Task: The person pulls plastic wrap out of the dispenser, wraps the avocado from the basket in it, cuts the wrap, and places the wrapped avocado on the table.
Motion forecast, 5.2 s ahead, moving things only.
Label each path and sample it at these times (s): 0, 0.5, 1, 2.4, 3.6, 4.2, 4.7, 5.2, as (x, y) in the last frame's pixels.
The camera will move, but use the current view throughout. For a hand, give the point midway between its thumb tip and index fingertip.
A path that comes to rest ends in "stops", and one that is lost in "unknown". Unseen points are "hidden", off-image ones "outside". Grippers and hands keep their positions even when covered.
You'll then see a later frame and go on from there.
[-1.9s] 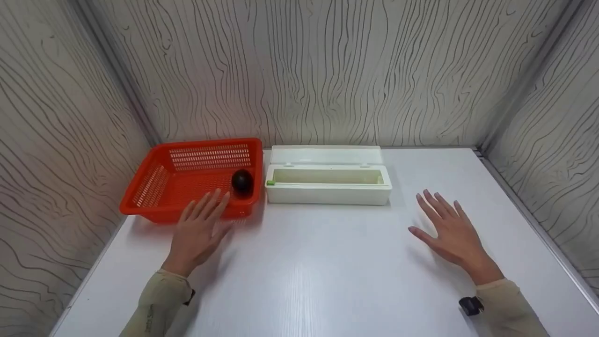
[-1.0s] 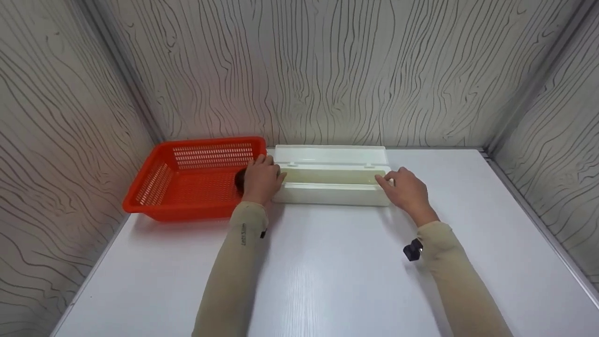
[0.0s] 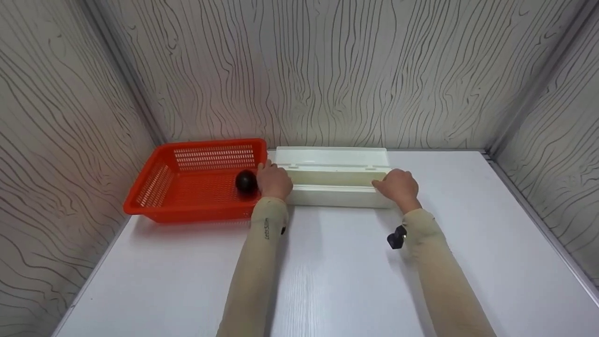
right hand: (387, 195) (386, 195) (384, 194) (326, 187) (348, 192) (346, 192) (347, 192) (373, 191)

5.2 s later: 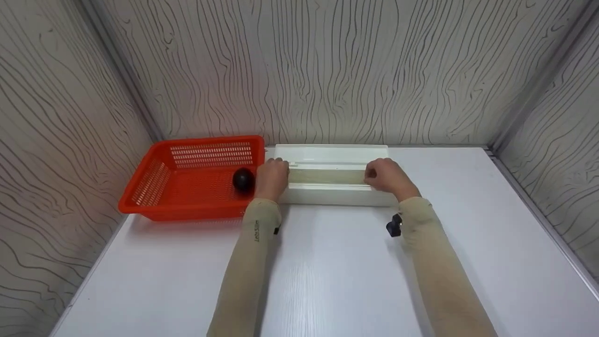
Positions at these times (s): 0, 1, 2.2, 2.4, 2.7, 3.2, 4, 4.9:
left hand: (293, 179) (293, 179) (295, 173) (295, 172) (295, 173) (295, 174) (295, 174) (294, 164)
right hand: (374, 189) (377, 183) (379, 174) (378, 176) (376, 183) (380, 187) (385, 181) (388, 169)

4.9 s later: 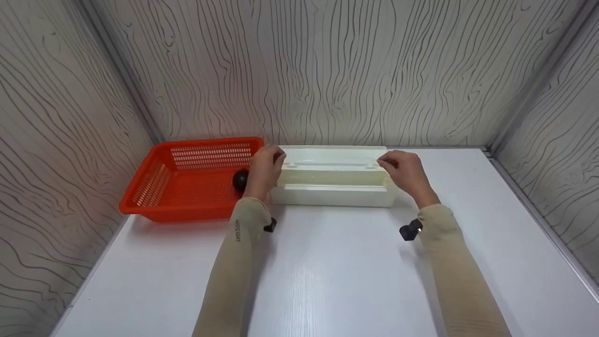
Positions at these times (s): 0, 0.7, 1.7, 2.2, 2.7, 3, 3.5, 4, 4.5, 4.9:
clear plastic wrap sheet: (330, 168) (331, 168) (332, 161) (333, 161) (333, 172) (334, 180) (333, 196) (333, 206) stops
left hand: (293, 164) (293, 167) (290, 154) (289, 156) (289, 173) (288, 188) (288, 220) (290, 233) stops
right hand: (386, 170) (387, 170) (392, 157) (394, 158) (396, 175) (397, 191) (395, 219) (393, 231) (395, 209) (384, 210)

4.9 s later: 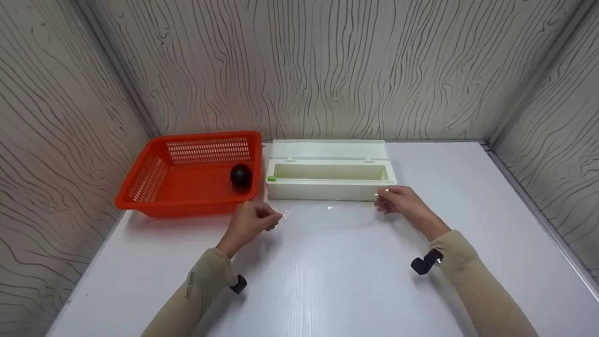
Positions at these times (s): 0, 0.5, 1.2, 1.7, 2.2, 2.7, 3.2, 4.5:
clear plastic wrap sheet: (330, 201) (330, 203) (332, 205) (333, 198) (332, 188) (335, 183) (336, 170) (337, 154)
left hand: (288, 226) (287, 221) (294, 204) (291, 191) (292, 184) (293, 175) (294, 161) (291, 143)
right hand: (382, 204) (385, 205) (386, 206) (389, 196) (389, 189) (394, 182) (395, 171) (407, 147)

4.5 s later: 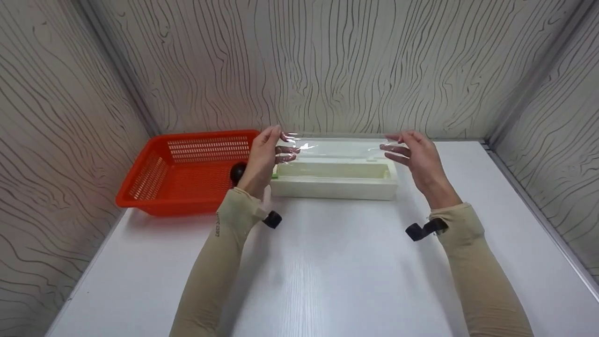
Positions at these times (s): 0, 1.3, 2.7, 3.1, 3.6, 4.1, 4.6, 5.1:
clear plastic wrap sheet: (337, 153) (337, 235) (336, 229) (335, 227) (338, 221) (339, 203) (339, 184) (341, 177)
left hand: (291, 142) (288, 249) (293, 199) (295, 194) (296, 190) (296, 173) (297, 161) (298, 155)
right hand: (406, 145) (403, 244) (389, 202) (385, 197) (391, 187) (393, 174) (398, 163) (401, 155)

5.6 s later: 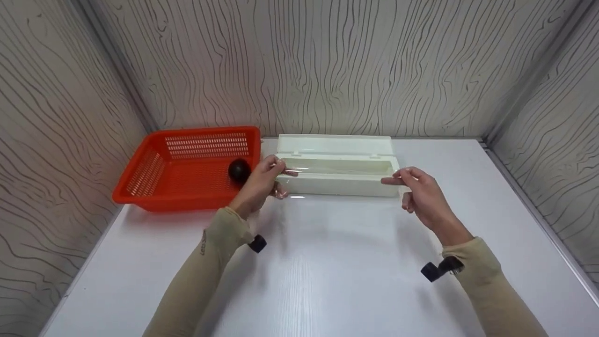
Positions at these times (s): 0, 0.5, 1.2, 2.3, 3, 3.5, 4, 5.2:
clear plastic wrap sheet: (339, 201) (338, 233) (341, 247) stops
left hand: (293, 175) (294, 215) (293, 236) (295, 195) (296, 192) (260, 145) (247, 144) (254, 162)
right hand: (404, 183) (401, 215) (396, 240) (401, 181) (397, 172) stops

